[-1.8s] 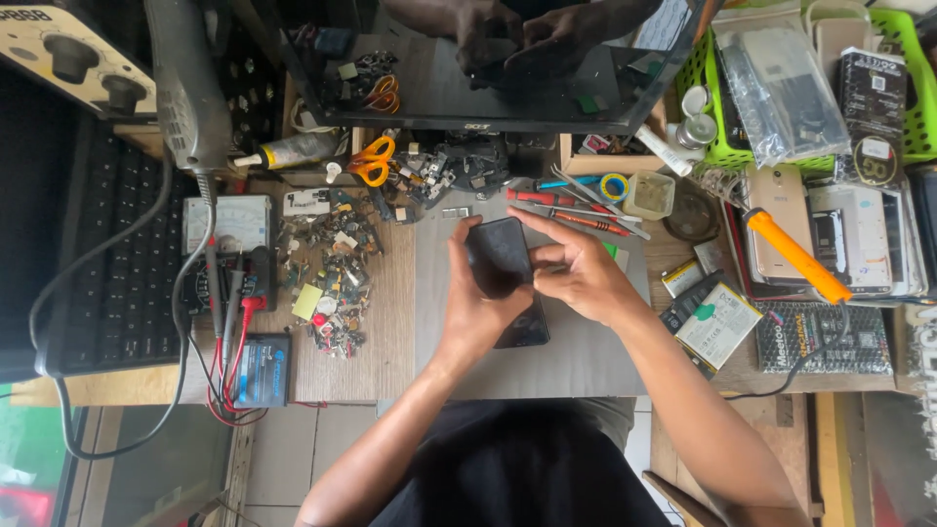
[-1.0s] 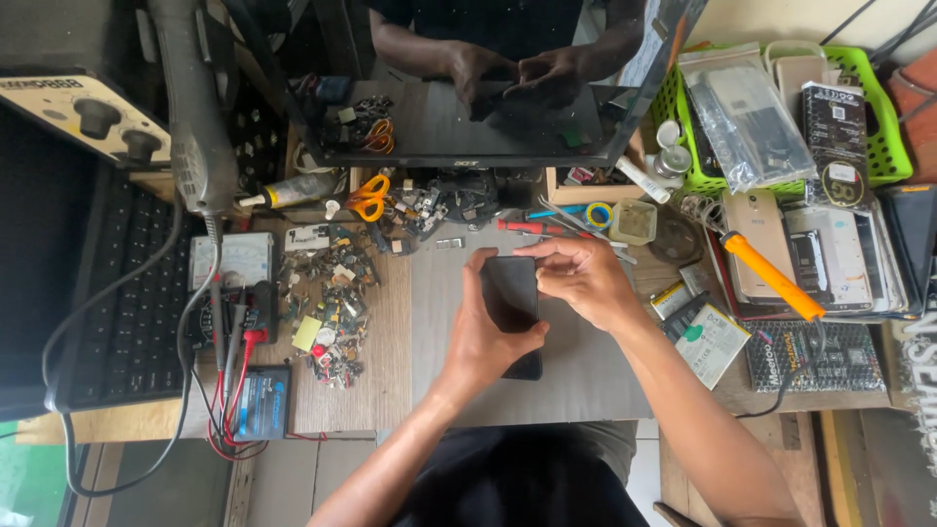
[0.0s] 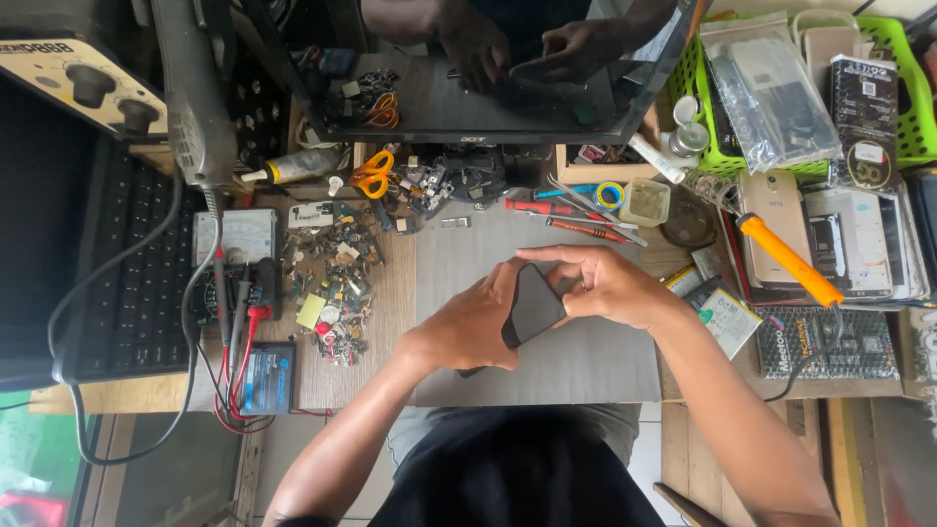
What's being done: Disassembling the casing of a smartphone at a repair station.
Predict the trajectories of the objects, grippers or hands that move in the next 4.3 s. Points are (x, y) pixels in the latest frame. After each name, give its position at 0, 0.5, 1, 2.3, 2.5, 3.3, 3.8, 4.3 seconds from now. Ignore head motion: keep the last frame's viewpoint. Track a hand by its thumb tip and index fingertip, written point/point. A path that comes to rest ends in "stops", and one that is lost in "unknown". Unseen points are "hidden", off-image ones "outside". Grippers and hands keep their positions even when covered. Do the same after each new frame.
black smartphone: (520, 315) (512, 300) (505, 299) (505, 271) (507, 275) (509, 283) (507, 281) (508, 305)
left hand: (507, 359)/(523, 262) (491, 345)/(522, 257) (492, 323)/(526, 260) (524, 242)/(451, 233) (530, 249)/(453, 236) (525, 264)/(450, 244) (522, 283)/(452, 237) (518, 336)/(463, 243)
right hand: (566, 309)/(521, 256) (558, 298)/(539, 257) (557, 292)/(550, 264) (565, 313)/(561, 266) (573, 307)/(563, 275) (575, 308)/(563, 288) (567, 326)/(554, 301) (526, 384)/(538, 328)

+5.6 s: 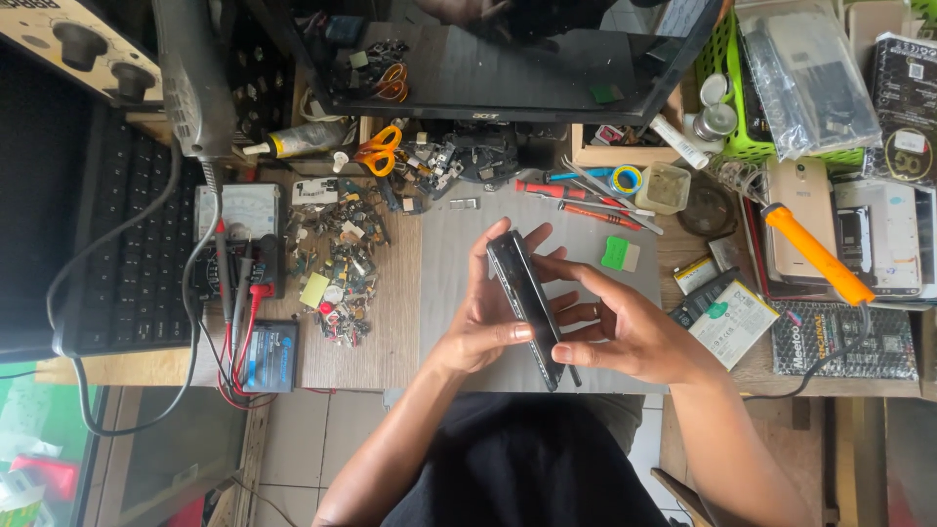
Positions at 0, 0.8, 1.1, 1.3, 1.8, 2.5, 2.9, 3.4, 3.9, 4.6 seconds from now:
black smartphone: (527, 307) (529, 306) (532, 301) (531, 302) (532, 296) (546, 293) (544, 306) (540, 306) (539, 307) (530, 324)
left hand: (539, 335)/(502, 220) (535, 322)/(500, 230) (533, 312)/(506, 228) (532, 307)/(506, 224) (523, 290)/(501, 230) (529, 298)/(520, 220) (548, 308)/(523, 222) (545, 306)/(519, 223) (545, 307)/(518, 229) (533, 320)/(523, 243)
right hand: (550, 358)/(531, 262) (525, 365)/(521, 266) (531, 363)/(526, 265) (530, 365)/(526, 268) (524, 356)/(540, 246) (537, 359)/(556, 242) (545, 355)/(550, 260) (539, 353)/(537, 262) (541, 354)/(536, 267) (590, 337)/(615, 352)

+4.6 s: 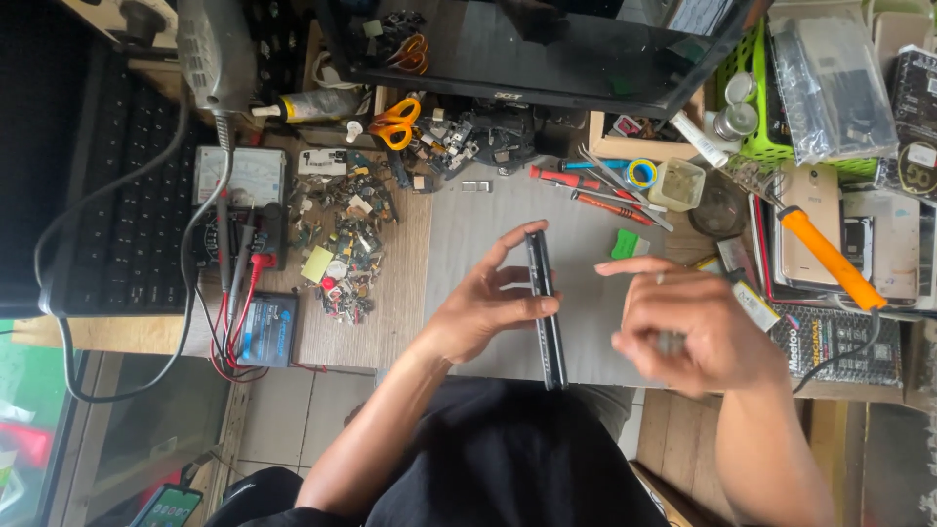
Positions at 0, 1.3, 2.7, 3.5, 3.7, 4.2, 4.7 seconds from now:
black smartphone: (546, 309) (512, 305) stops
thin silver metal pry tool: (606, 196) (634, 192) (579, 237) stops
left hand: (551, 305)/(542, 226) (520, 312)/(514, 231) stops
right hand: (614, 324)/(636, 341) (652, 233)/(653, 207) (533, 263)/(534, 250) stops

